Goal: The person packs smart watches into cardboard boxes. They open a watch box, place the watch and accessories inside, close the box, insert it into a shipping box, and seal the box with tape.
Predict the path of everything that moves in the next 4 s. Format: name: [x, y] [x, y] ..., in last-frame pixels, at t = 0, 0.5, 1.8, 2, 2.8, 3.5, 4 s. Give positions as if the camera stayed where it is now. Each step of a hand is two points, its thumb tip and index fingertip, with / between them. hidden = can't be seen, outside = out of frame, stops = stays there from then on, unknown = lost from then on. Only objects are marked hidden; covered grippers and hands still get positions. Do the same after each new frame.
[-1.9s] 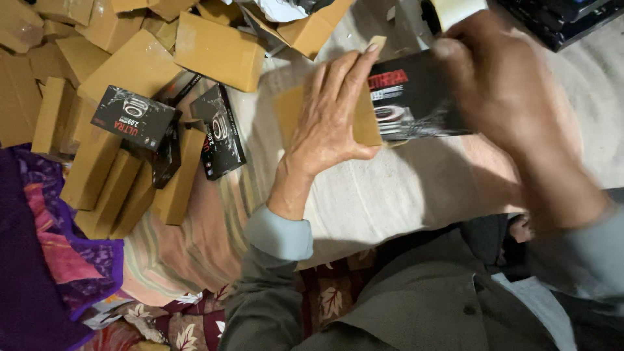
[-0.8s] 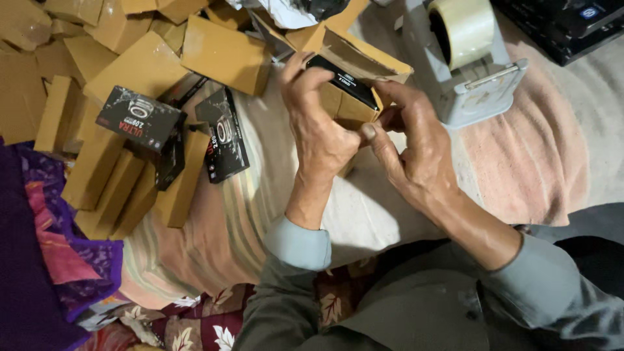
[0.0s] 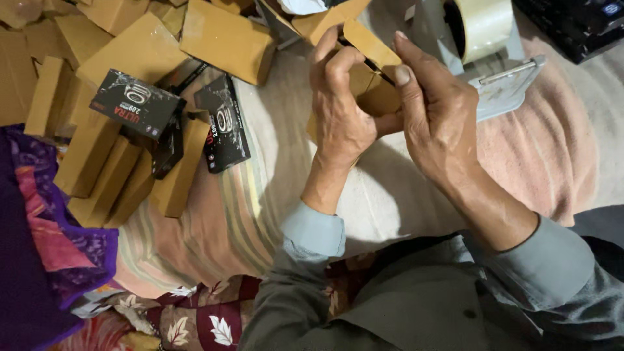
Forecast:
tan cardboard shipping box: [363, 90] [357, 90] [373, 98] [368, 96] [362, 89] [347, 138] [360, 133]
left hand: [417, 100]/[357, 54] [415, 97]/[348, 56] [434, 124]/[384, 72] [431, 121]/[379, 73] [411, 119]/[361, 65] [389, 141]/[408, 97] [400, 153]/[418, 100]
right hand: [399, 70]/[400, 40] [391, 82]/[391, 49] [406, 74]/[402, 47] [396, 87]/[391, 45] [391, 112]/[384, 85] [407, 132]/[410, 111] [456, 140]/[458, 130]

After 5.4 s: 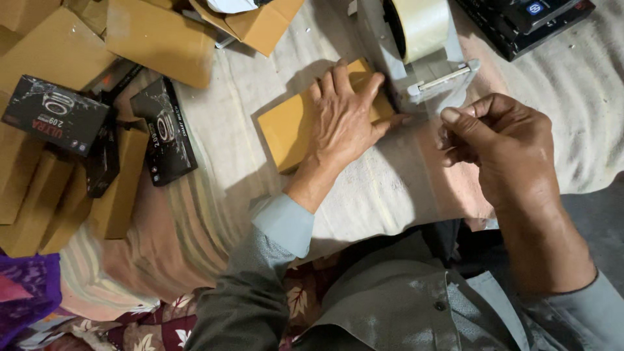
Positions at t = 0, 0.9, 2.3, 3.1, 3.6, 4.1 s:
tan cardboard shipping box: [322, 115] [323, 114] [307, 176] [356, 185] [343, 183] [256, 139]
strip of clear tape: [432, 98] [422, 127] [311, 105] [358, 200] [343, 177] [231, 126]
left hand: [398, 125]/[377, 77] [400, 125]/[374, 73] [302, 131]/[275, 118] [358, 200]/[338, 177] [328, 189]/[314, 169] [209, 150]/[202, 128]
right hand: [454, 112]/[457, 120] [440, 133]/[445, 135] [316, 117]/[322, 128] [361, 181]/[363, 203] [352, 193]/[379, 198] [285, 126]/[293, 107]

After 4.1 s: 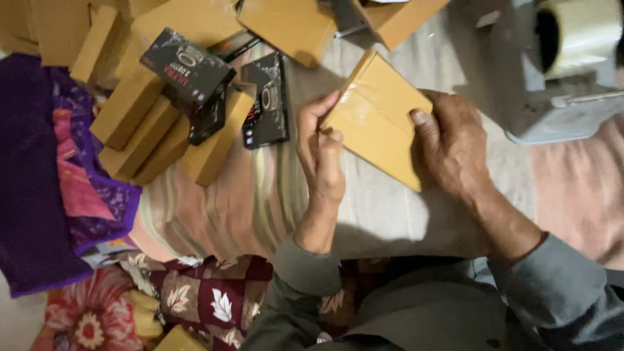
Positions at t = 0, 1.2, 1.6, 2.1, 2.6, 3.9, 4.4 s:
tan cardboard shipping box: [380, 119] [398, 110] [397, 101] [397, 92] [407, 107] [412, 114] [409, 112]
left hand: [338, 120]/[332, 97] [350, 95]/[335, 110] [380, 82]/[362, 81] [390, 83]/[358, 77] [407, 95]/[367, 85] [396, 95]/[370, 87] [397, 96]/[371, 88]
right hand: [412, 112]/[421, 94] [393, 131]/[430, 89] [397, 114]/[418, 72] [398, 102]/[415, 66] [419, 93]/[438, 79] [429, 94]/[440, 79] [432, 95]/[441, 78]

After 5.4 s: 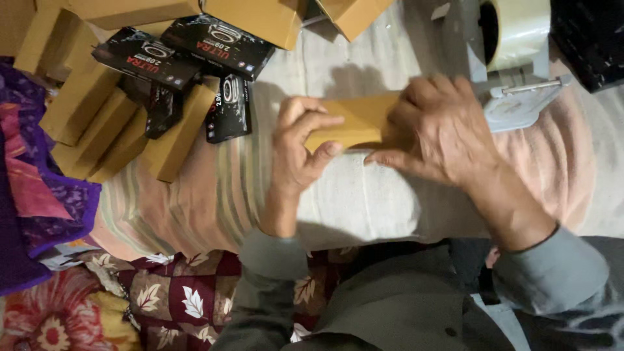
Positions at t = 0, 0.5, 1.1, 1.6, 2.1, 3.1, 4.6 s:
tan cardboard shipping box: [363, 122] [366, 124] [374, 104] [372, 102] [375, 105] [373, 143] [384, 147]
left hand: [344, 132]/[333, 106] [346, 98]/[331, 98] [365, 89]/[348, 72] [361, 82]/[347, 79] [360, 88]/[345, 77] [334, 134]/[328, 113] [315, 133]/[315, 116]
right hand: [376, 140]/[400, 105] [385, 92]/[396, 82] [380, 84]/[399, 64] [378, 87]/[399, 66] [385, 85]/[398, 68] [381, 148]/[398, 119] [445, 158]/[444, 139]

